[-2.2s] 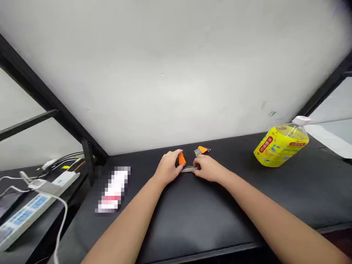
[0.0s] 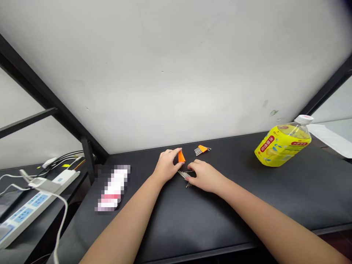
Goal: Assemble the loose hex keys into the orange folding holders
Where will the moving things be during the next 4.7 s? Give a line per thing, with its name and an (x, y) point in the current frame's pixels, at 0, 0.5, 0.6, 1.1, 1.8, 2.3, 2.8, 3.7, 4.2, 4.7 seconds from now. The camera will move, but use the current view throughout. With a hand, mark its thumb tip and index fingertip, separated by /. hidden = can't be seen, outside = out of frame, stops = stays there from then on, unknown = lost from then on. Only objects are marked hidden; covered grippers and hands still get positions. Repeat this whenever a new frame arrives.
left hand: (181, 162)/(182, 149) (182, 162)/(182, 149) (181, 162)/(181, 149) (182, 162)/(182, 149) (181, 162)/(181, 149) (187, 165)/(188, 151) (187, 165)/(189, 153) (183, 164)/(184, 150) (183, 163)/(187, 150) (184, 165)/(185, 153)
right hand: (187, 177)/(188, 173) (189, 179)/(188, 174) (193, 177)/(189, 173) (193, 173)/(194, 173) (196, 175)/(195, 175) (192, 157)/(188, 155) (189, 158)/(189, 155) (202, 167)/(200, 171) (190, 162)/(188, 160) (188, 164)/(192, 167)

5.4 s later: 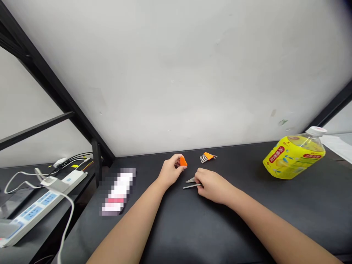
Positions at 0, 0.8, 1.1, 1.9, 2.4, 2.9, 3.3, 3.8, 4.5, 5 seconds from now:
orange hex key holder: (183, 161) (184, 164) (191, 170) (188, 165) (189, 167) (186, 164) (184, 163) (186, 165) (187, 167) (189, 167)
large silver hex key: (191, 186) (196, 165) (197, 172) (192, 171) (194, 172) (191, 170) (189, 170) (191, 171) (192, 173) (194, 174)
long silver hex key: hidden hidden hidden hidden hidden (194, 184) (196, 168) (197, 167) (196, 168) (197, 170)
left hand: (185, 167)/(185, 160) (190, 170)/(188, 169) (195, 175)/(193, 176) (190, 171)/(192, 161) (190, 172)/(193, 162) (187, 169)/(188, 159) (184, 169)/(186, 159) (186, 170)/(188, 160) (187, 171)/(191, 161) (190, 172)/(194, 161)
right hand: (203, 184)/(200, 187) (205, 165)/(203, 168) (199, 174)/(196, 172) (193, 170)/(193, 167) (194, 172)/(194, 173) (204, 182)/(203, 186) (205, 171)/(203, 174) (205, 166)/(200, 169) (203, 170)/(197, 173) (203, 171)/(201, 174)

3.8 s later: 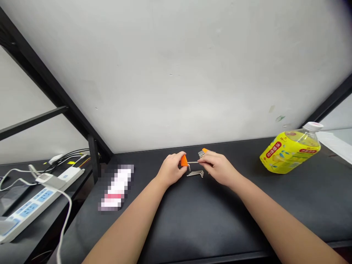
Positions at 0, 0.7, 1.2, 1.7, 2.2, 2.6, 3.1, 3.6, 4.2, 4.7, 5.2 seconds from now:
medium silver hex key: hidden hidden hidden hidden hidden hidden hidden (192, 174) (193, 166) stops
right hand: (202, 162)/(197, 165) (201, 165)/(194, 169) (201, 166)/(198, 170) (199, 166)/(196, 169) (193, 170)/(193, 170) (193, 169)/(188, 165) (201, 174)/(198, 177) (201, 174)/(200, 178) (200, 165)/(197, 169) stops

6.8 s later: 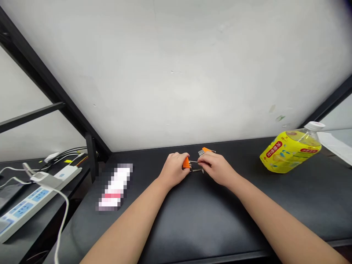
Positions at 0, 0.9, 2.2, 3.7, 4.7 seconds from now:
slim silver hex key: hidden hidden (196, 170) (195, 160) (192, 161)
right hand: (202, 162)/(199, 166) (201, 165)/(195, 169) (205, 170)/(204, 174) (202, 159)/(198, 163) (199, 164)/(191, 167)

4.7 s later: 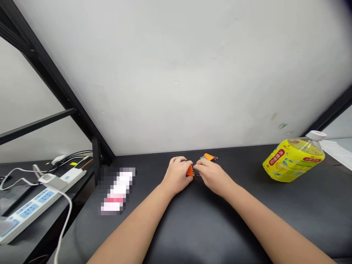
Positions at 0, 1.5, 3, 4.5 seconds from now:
right hand: (201, 169)/(194, 172) (197, 167)/(200, 173) stops

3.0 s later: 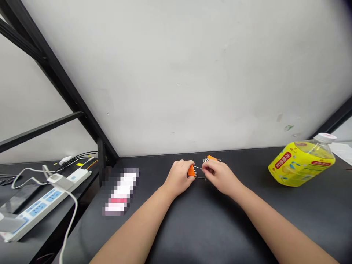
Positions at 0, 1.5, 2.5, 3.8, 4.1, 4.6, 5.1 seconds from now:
tiny silver hex key: (201, 178) (201, 178) (201, 178) (201, 178) (201, 178) (202, 182) (198, 169)
left hand: (190, 175)/(194, 167) (194, 180)/(196, 172) (195, 180)/(197, 172) (198, 181)/(199, 165) (193, 177)/(196, 165) (189, 173)/(192, 163) (193, 175)/(195, 167)
right hand: (205, 170)/(205, 175) (207, 169)/(206, 175) (207, 171)/(203, 174) (200, 172)/(204, 175) (207, 174)/(207, 176) (212, 188)/(210, 189) (205, 169)/(204, 173)

